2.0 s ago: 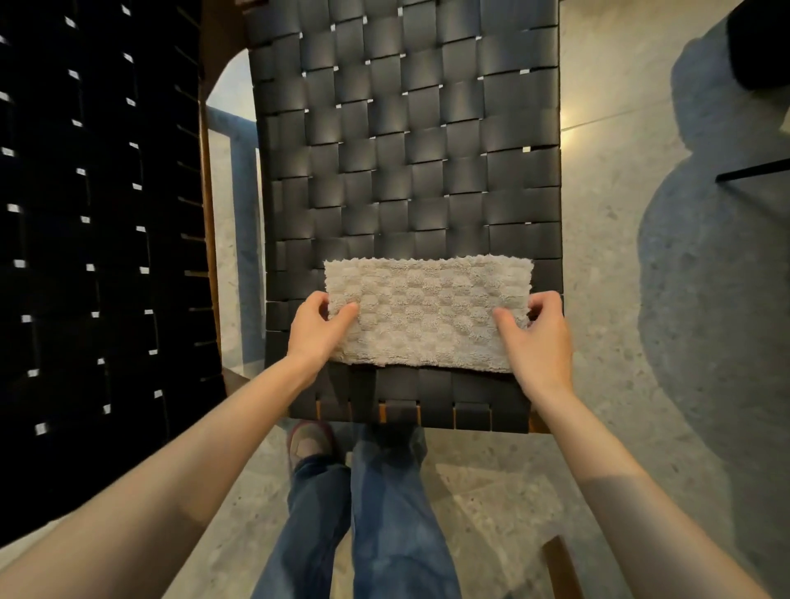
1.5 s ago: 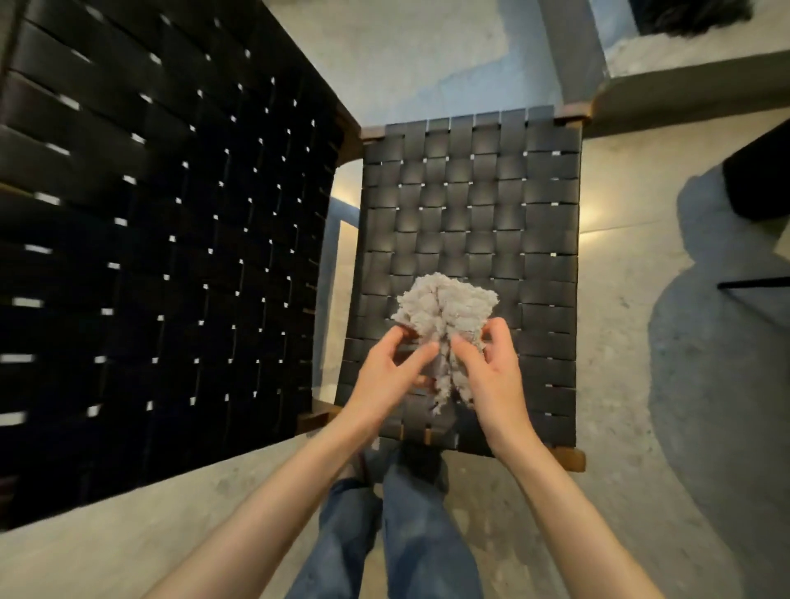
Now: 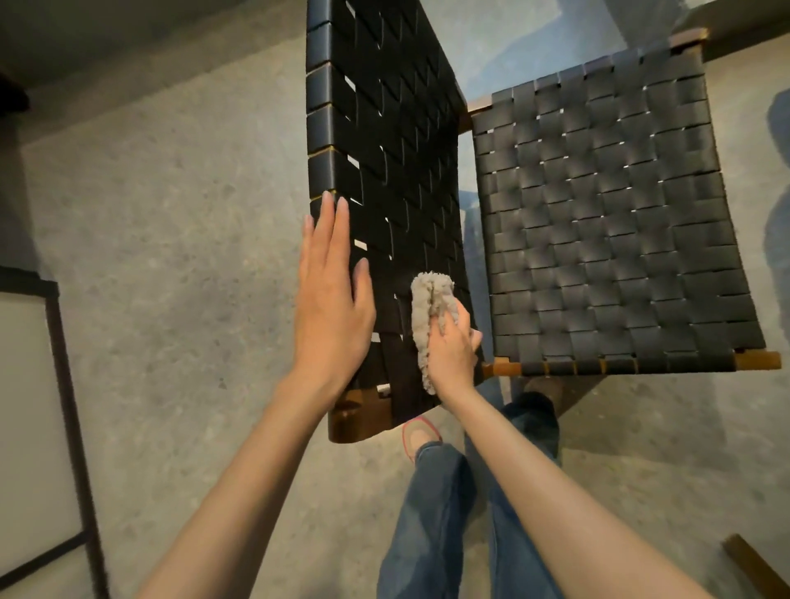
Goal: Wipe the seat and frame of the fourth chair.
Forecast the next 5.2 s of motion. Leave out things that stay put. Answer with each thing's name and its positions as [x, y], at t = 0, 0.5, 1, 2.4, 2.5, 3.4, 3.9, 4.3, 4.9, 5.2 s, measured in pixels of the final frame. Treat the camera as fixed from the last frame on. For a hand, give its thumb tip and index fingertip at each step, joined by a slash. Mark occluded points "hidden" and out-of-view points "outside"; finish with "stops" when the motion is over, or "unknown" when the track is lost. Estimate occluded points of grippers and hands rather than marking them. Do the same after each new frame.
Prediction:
gray textured cleaning cloth: [433, 321] [401, 307] [467, 323] [459, 288] [441, 276] [458, 249] [385, 136] [421, 158] [397, 90] [374, 26]
left hand: [361, 257]/[337, 195] [355, 250]/[335, 200] [357, 253]/[336, 200] [346, 251]/[332, 201] [347, 249]/[333, 199] [342, 113]/[314, 61] [329, 84]/[312, 42] [343, 42]/outside [330, 21]/outside outside
right hand: [428, 306]/[439, 291] [386, 315]/[389, 276] [462, 312]/[474, 311] [455, 271]/[459, 279] [439, 259]/[439, 264] [453, 237]/[463, 242] [375, 122]/[383, 106] [414, 144]/[428, 145] [388, 75]/[398, 55] [363, 17]/outside

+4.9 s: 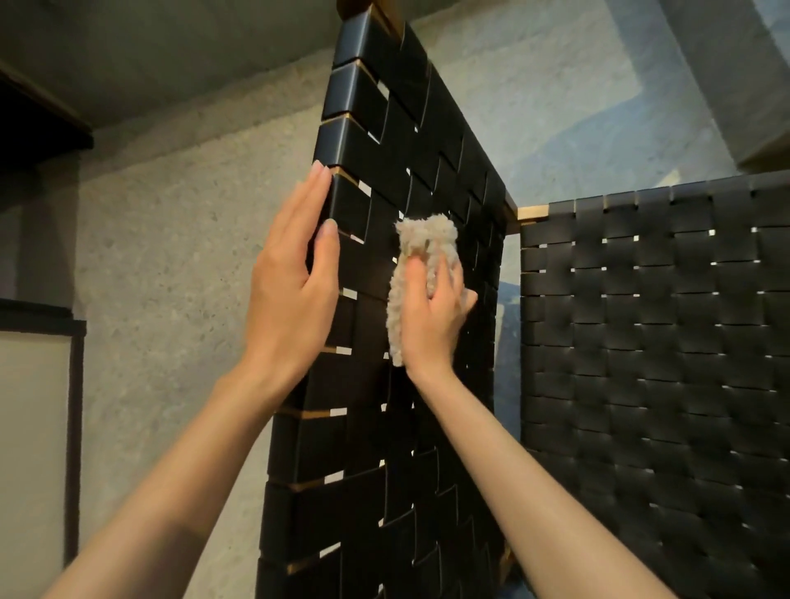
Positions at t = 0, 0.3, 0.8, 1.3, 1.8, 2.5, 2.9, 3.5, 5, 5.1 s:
gray textured cleaning cloth: [421, 272] [396, 203] [483, 279] [391, 59] [472, 166] [411, 272] [441, 363] [470, 452] [464, 487] [462, 523]
left hand: [330, 221]/[322, 164] [333, 153]/[316, 95] [362, 156]/[343, 76] [355, 153]/[344, 86] [355, 150]/[344, 83] [350, 263]/[326, 185] [381, 468]/[400, 400] [430, 433]/[446, 372] [404, 420]/[414, 363] [375, 454]/[384, 394]
right hand: [410, 255]/[427, 227] [381, 196]/[400, 153] [494, 263]/[500, 270] [375, 51]/[392, 11] [473, 149]/[489, 152] [396, 266]/[407, 228] unknown

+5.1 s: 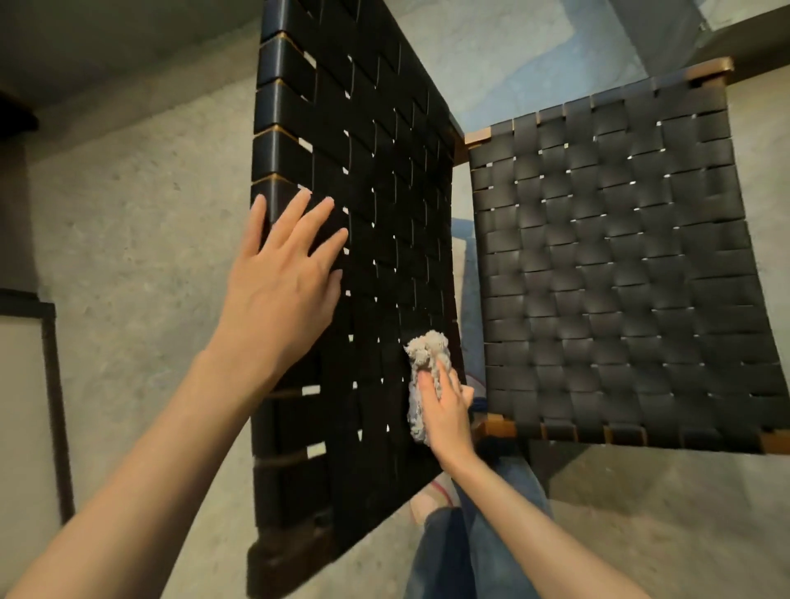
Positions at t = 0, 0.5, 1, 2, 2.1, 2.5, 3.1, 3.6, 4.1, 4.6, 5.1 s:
gray textured cleaning cloth: [427, 374] [388, 314] [384, 80] [330, 203] [326, 242] [300, 491] [293, 483] [326, 510] [303, 538] [302, 538] [262, 500]
left hand: [337, 267]/[341, 224] [302, 250]/[291, 179] [296, 87]/[258, 19] [263, 208]/[250, 152] [257, 257]/[253, 194] [176, 464]/[221, 396] [167, 352]/[230, 308] [256, 331]/[324, 333] [259, 322]/[317, 341] [262, 320]/[319, 339] [250, 207]/[309, 220]
right hand: [420, 371]/[430, 345] [383, 292]/[396, 275] [387, 44]/[401, 49] [308, 199]/[320, 170] [303, 236]/[322, 208] [282, 489]/[310, 443] [298, 459]/[336, 432] [353, 515]/[387, 504] [253, 540]/[314, 501] [289, 530]/[311, 590] [256, 461]/[316, 476]

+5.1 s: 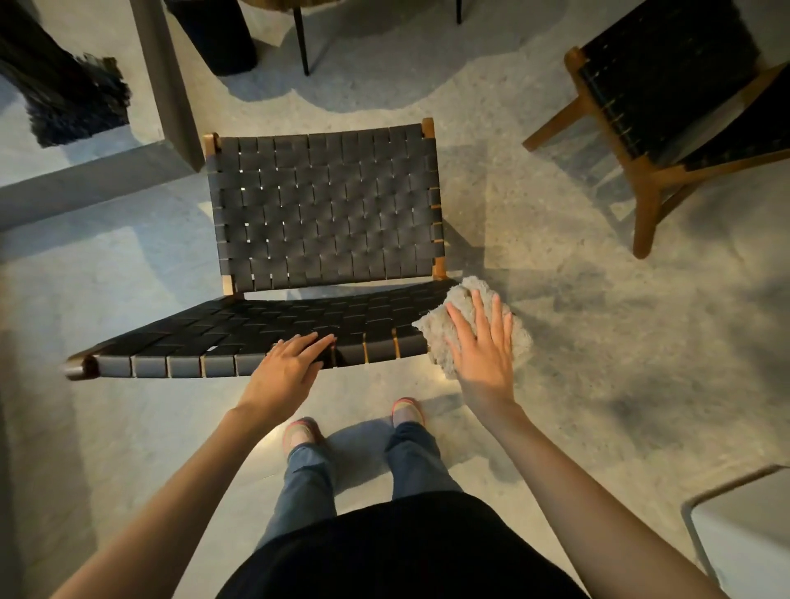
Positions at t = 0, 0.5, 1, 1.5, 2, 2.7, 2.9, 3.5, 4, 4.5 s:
gray textured cleaning cloth: [472, 327] [346, 345] [107, 360] [118, 354] [206, 357] [433, 340] [460, 335] [442, 468] [439, 413] [454, 352]
left hand: [319, 361]/[327, 330] [197, 371]/[208, 334] [42, 414]/[42, 364] [6, 426]/outside [74, 400]/[63, 347] [304, 394]/[316, 349] [351, 394]/[361, 349] [420, 459]/[411, 421] [415, 407]/[416, 406] [448, 383]/[434, 341]
right hand: [457, 340]/[456, 299] [317, 360]/[312, 326] [53, 367]/[63, 347] [90, 384]/[72, 362] [187, 376]/[167, 339] [396, 356]/[397, 318] [453, 356]/[429, 318] [448, 447]/[452, 436] [467, 397]/[467, 415] [463, 337]/[464, 331]

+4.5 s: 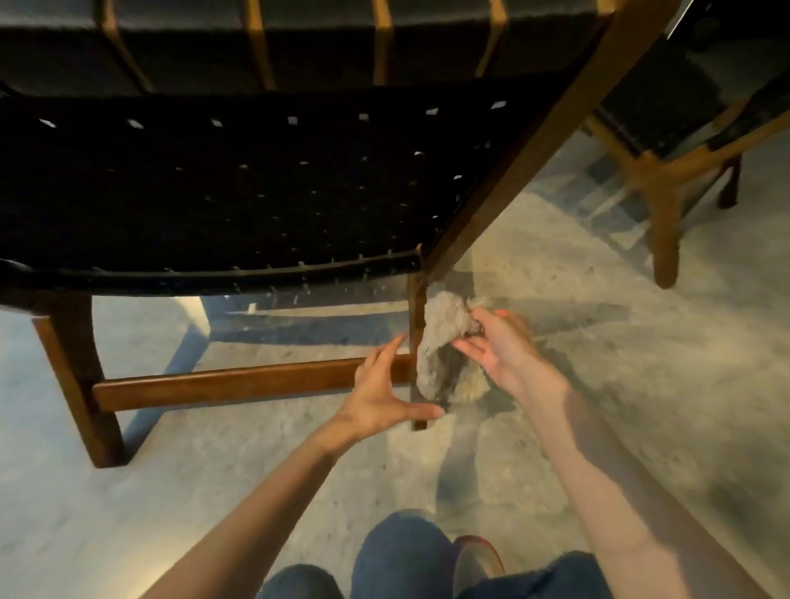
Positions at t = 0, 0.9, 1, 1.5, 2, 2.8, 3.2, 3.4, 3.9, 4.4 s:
gray textured cleaning cloth: [449, 348] [469, 265] [492, 233] [518, 128] [478, 170] [423, 264] [434, 313] [421, 298] [419, 299] [422, 334]
left hand: [442, 409]/[410, 333] [386, 228]/[384, 224] [406, 201]/[404, 189] [542, 132]/[519, 67] [494, 190]/[477, 143] [432, 276]/[428, 257] [427, 316]/[428, 322] [417, 298]/[415, 293] [414, 294]/[415, 284] [420, 334]/[415, 327]
right hand: [465, 312]/[465, 307] [532, 247]/[546, 246] [574, 221]/[575, 217] [567, 127]/[617, 52] [534, 183]/[521, 162] [455, 267]/[443, 260] [446, 287]/[452, 302] [441, 283]/[442, 279] [428, 289]/[420, 287] [425, 319]/[420, 323]

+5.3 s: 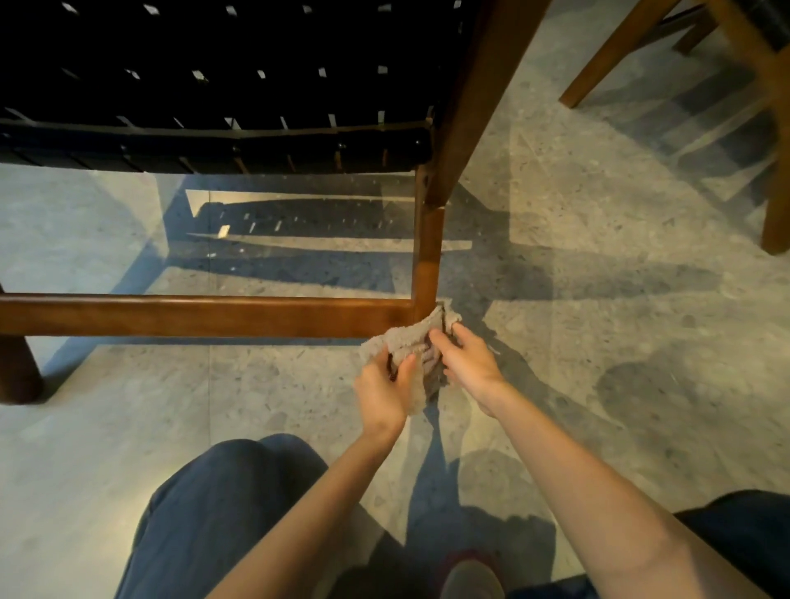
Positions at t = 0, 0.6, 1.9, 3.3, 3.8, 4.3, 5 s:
gray textured cleaning cloth: [413, 350] [416, 358] [352, 312] [333, 316] [253, 319] [317, 320] [159, 320]
left hand: [414, 350]/[415, 343] [401, 352]/[410, 345] [333, 307]/[325, 262] [335, 333]/[330, 280] [254, 337]/[238, 295] [317, 308]/[319, 284] [131, 307]/[144, 287]
right hand: [429, 328]/[439, 324] [427, 329]/[414, 333] [346, 291]/[345, 277] [356, 347]/[364, 288] [271, 328]/[279, 286] [352, 299]/[367, 296] [164, 313]/[182, 284]

